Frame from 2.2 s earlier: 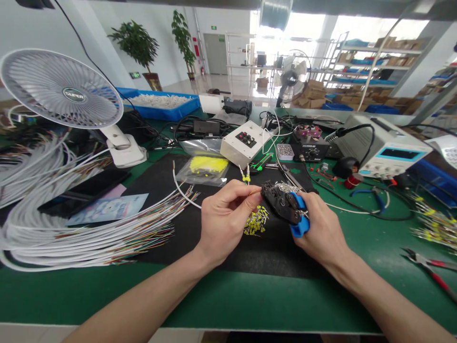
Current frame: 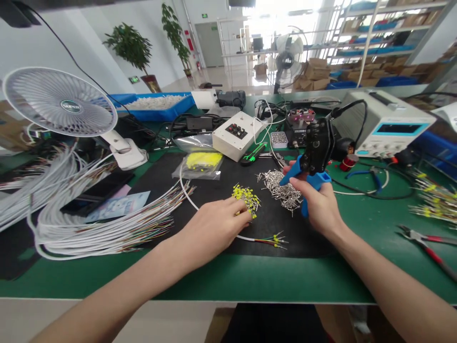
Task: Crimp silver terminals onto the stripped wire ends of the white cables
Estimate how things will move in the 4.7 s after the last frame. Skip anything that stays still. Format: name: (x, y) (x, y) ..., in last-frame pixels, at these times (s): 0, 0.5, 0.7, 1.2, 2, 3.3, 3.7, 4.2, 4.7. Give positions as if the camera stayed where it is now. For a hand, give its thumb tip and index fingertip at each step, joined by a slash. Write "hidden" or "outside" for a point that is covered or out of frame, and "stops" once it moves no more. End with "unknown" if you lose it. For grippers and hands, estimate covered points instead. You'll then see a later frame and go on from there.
blue-handled crimping tool: (311, 169) (310, 167) (307, 168) (291, 176) (285, 183) (267, 209) (266, 210) (267, 211) (282, 211)
small yellow-sleeved terminal: hidden hidden (255, 180) (264, 176) (246, 162) (248, 171) (247, 171) (246, 170) hidden
left hand: (242, 222)/(245, 220) (258, 208)/(257, 208) (257, 175)/(258, 168) (258, 177)/(257, 176) (243, 169)/(243, 167) (246, 179)/(246, 175) (246, 179)/(245, 174) (245, 178)/(247, 173) (243, 174)/(246, 166)
right hand: (292, 179)/(289, 170) (292, 178)/(288, 168) (291, 179)/(286, 167) (282, 185)/(271, 185) (284, 203)/(262, 192) (281, 233)/(241, 230) (279, 235)/(243, 237) (280, 233)/(250, 239) (286, 231)/(274, 213)

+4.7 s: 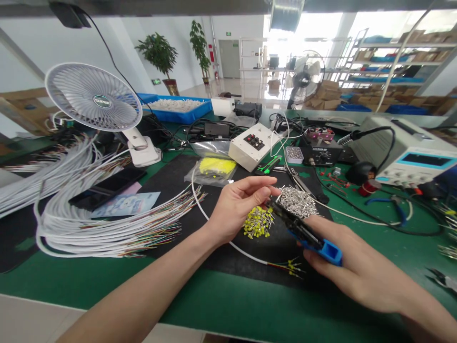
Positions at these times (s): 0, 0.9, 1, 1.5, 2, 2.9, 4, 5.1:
blue-handled crimping tool: (307, 235) (300, 222) (299, 222) (299, 221) (299, 220) (298, 221) (318, 199) (340, 189)
left hand: (273, 191)/(275, 183) (272, 209)/(277, 210) (272, 210)/(278, 209) (271, 208)/(273, 212) (270, 210)/(273, 215) (268, 207)/(271, 213) (268, 202)/(269, 204) (283, 212)/(282, 210)
right hand: (313, 260)/(297, 237) (324, 231)/(311, 208) (325, 230)/(311, 206) (322, 226)/(309, 202) (321, 223)/(309, 195) (319, 226)/(308, 203) (308, 212)/(314, 197) (318, 206)/(320, 210)

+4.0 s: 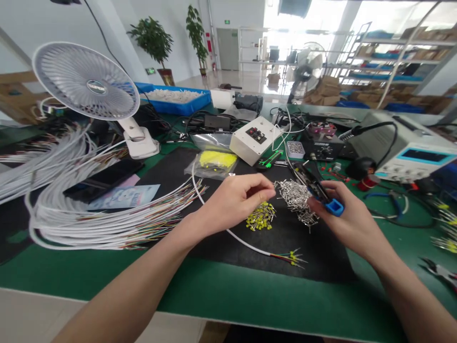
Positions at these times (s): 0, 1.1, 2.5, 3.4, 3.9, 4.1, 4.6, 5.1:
blue-handled crimping tool: (320, 192) (344, 182) (299, 207) (295, 209) (294, 210) (296, 204) stops
white multi-core cable: (230, 232) (215, 206) (205, 197) stops
small yellow-sleeved terminal: hidden (341, 141) (278, 174) (276, 175) hidden hidden hidden hidden
left hand: (273, 193)/(273, 196) (288, 204)/(286, 202) (264, 185)/(268, 181) (264, 187)/(268, 183) (265, 186)/(268, 181) (266, 187)/(270, 182) (269, 190)/(273, 186) (269, 189)/(274, 185)
right hand: (310, 204)/(316, 191) (321, 199)/(323, 202) (293, 229)/(291, 224) (290, 236)/(292, 226) (296, 232)/(297, 197) (307, 226)/(302, 191) (314, 225)/(307, 189) (311, 223)/(306, 193)

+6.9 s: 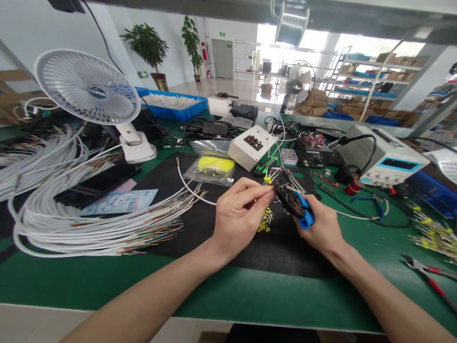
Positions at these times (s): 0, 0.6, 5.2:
blue-handled crimping tool: (296, 206) (295, 204) (332, 271)
left hand: (272, 195)/(277, 192) (270, 198)/(275, 189) (86, 274)/(104, 265)
right hand: (301, 217)/(298, 205) (304, 217)/(300, 189) unknown

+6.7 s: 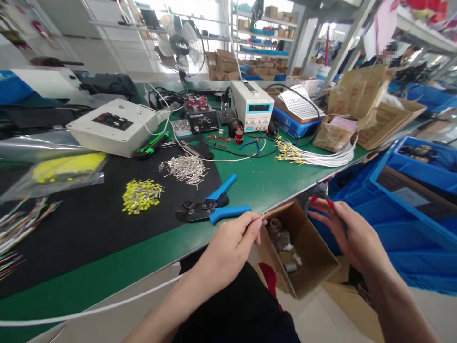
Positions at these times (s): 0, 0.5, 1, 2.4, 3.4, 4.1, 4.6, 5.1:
white multi-core cable: (107, 307) (189, 256) (211, 273) (212, 270) (195, 282) (72, 271) outside (33, 251)
red-handled wire cutters: (330, 207) (315, 238) (316, 241) (312, 241) (308, 248) (271, 178) stops
left hand: (260, 222)/(261, 239) (292, 220)/(292, 232) (302, 227)/(302, 241) (304, 233)/(306, 244) (300, 229)/(300, 243) unknown
right hand: (337, 204)/(319, 203) (323, 245)/(318, 254) (318, 253)/(304, 240) (315, 250)/(306, 253) (305, 250)/(304, 249) (272, 182)/(274, 171) (242, 216)/(237, 187) (233, 230)/(212, 194)

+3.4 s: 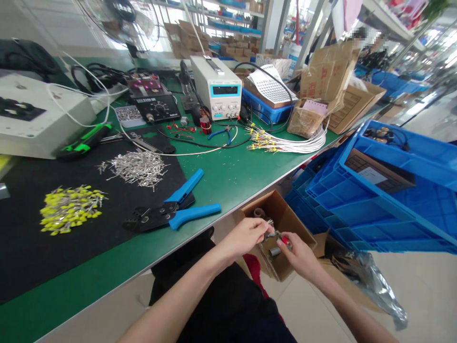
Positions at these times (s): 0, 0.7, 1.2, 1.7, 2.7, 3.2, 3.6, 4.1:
blue-handled crimping tool: (171, 212) (171, 212) (171, 212) (171, 212) (172, 226) (149, 159) outside (37, 129)
white multi-core cable: (149, 307) outside hidden outside stops
red-handled wire cutters: (283, 239) (241, 171) (238, 169) stops
right hand: (281, 241)/(281, 239) (243, 176)/(245, 163) (207, 218)/(199, 186) (199, 235)/(168, 197) (195, 238)/(169, 203) (165, 190)/(152, 163) (24, 180)/outside (32, 160)/outside

